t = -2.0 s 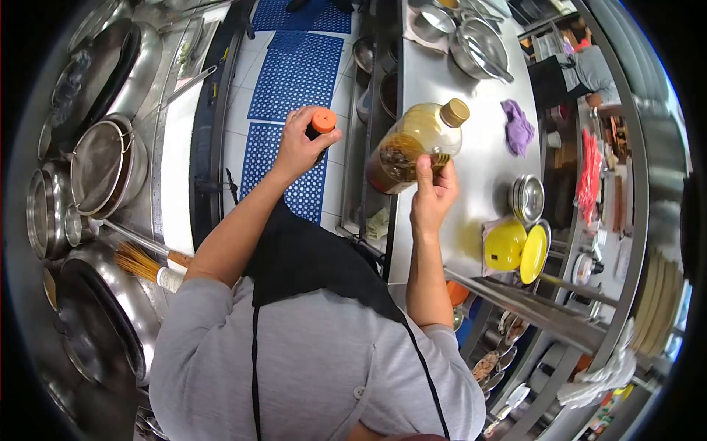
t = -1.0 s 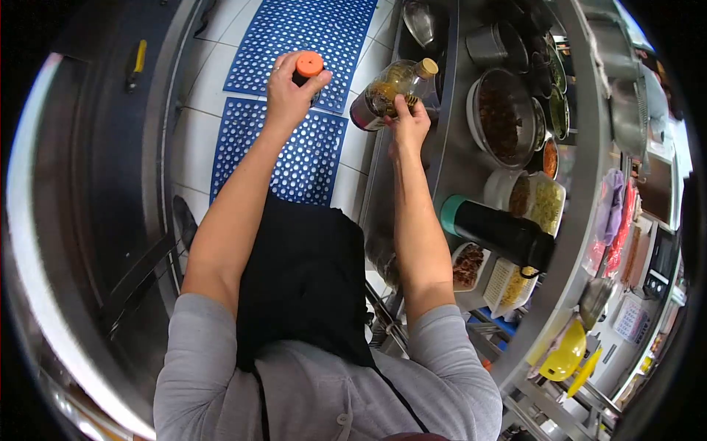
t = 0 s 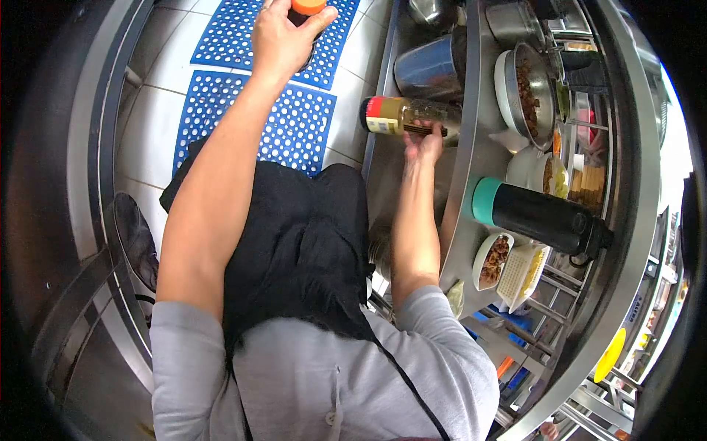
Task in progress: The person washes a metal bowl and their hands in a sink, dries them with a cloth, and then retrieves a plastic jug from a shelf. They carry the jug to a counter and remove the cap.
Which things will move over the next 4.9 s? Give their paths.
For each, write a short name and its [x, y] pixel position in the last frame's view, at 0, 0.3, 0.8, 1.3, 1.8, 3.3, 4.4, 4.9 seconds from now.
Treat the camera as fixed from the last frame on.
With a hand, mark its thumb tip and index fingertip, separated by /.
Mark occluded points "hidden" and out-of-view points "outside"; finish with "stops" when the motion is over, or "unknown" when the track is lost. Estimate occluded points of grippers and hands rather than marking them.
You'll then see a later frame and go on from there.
clear oil bottle with gold cap: [409, 118] [428, 124] [440, 131] [440, 131] hidden hidden hidden hidden
dark sauce bottle with orange cap: [303, 19] [309, 19] [319, 25] [337, 100] hidden hidden hidden hidden
left hand: [332, 10]/outside [340, 16]/[325, 1] [354, 26]/[333, 11] [375, 95]/[359, 65] unknown
right hand: [438, 121]/[429, 122] [443, 124]/[440, 125] [303, 137]/[323, 124] [352, 96]/[377, 76] unknown

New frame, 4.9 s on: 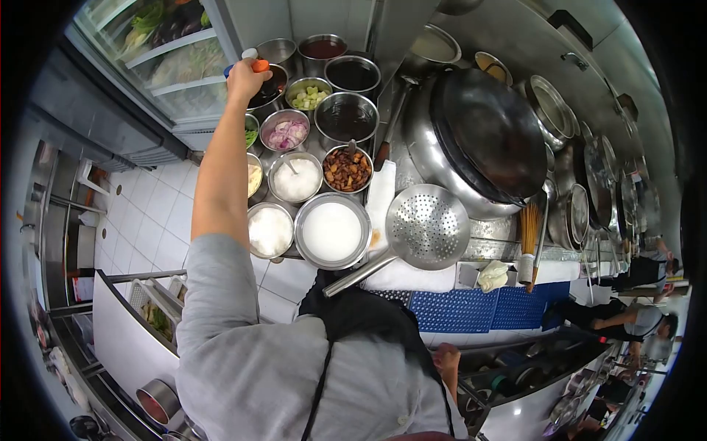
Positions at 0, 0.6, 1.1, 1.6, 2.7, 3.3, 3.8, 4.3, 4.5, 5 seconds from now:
left hand: [268, 72]/[257, 63] [208, 118]/[201, 108] [248, 314]/[241, 311] [224, 304]/[222, 301] [128, 236]/[126, 236] [130, 260]/[131, 263] [87, 249]/[88, 250] [102, 269]/[104, 274] [90, 258]/[92, 263] [38, 210]/[36, 210]
right hand: [443, 347]/[439, 346] [442, 331]/[439, 331] [416, 306]/[416, 308] [351, 306]/[353, 313] [104, 196]/[111, 191] [156, 176]/[161, 172] [96, 184]/[99, 182] [102, 185]/[105, 184] [90, 185]/[93, 183] [67, 206]/[68, 205]

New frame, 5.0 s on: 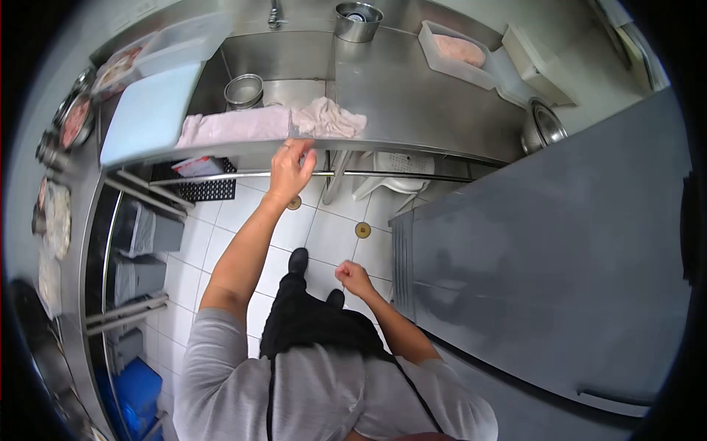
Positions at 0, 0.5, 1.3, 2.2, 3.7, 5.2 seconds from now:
left hand: [310, 152]/[310, 139] [307, 111]/[304, 88] [307, 113]/[304, 88] outside unknown
right hand: [336, 272]/[340, 274] [308, 296]/[312, 290] [302, 284]/[303, 280] [392, 48]/[395, 54] unknown

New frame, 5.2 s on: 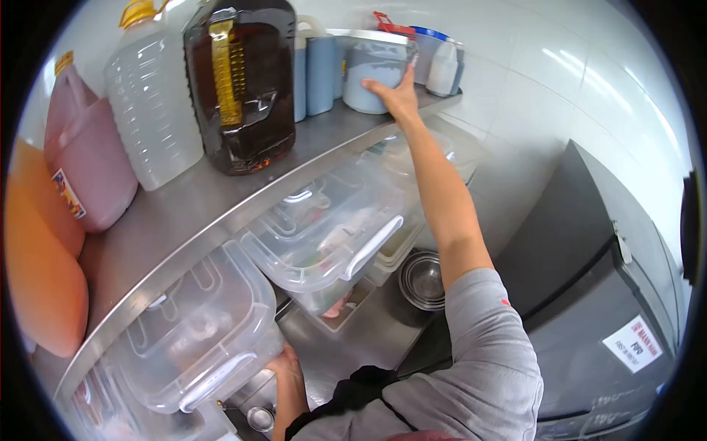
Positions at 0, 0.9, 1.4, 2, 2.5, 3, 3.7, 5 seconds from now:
plastic jug of dark liquid with white cap: [299, 79] [299, 79] [290, 84] [303, 82] [318, 81] [433, 79] [475, 264] [365, 350]
left hand: [246, 343]/[248, 326] [242, 345]/[242, 328] [243, 343]/[242, 328] [242, 348]/[243, 330] [242, 347]/[243, 329] [240, 328]/[244, 317] [234, 328]/[237, 318] [242, 332]/[247, 321]
right hand: [366, 84]/[412, 68] [377, 66]/[406, 50] [277, 28]/[291, 33] [297, 25]/[308, 31] [305, 24]/[315, 30] [460, 1]/[462, 14] [522, 242]/[521, 240] [373, 346]/[376, 342]

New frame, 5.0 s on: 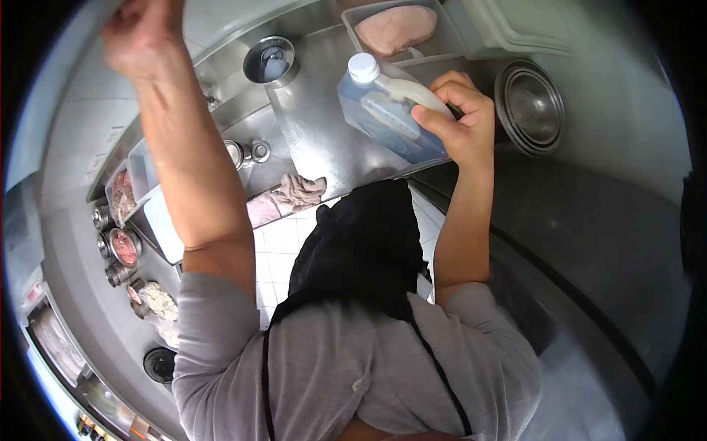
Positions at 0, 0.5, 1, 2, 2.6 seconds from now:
plastic jug of dark liquid with white cap: [395, 116] [350, 199] [327, 241] [350, 384] [375, 401]

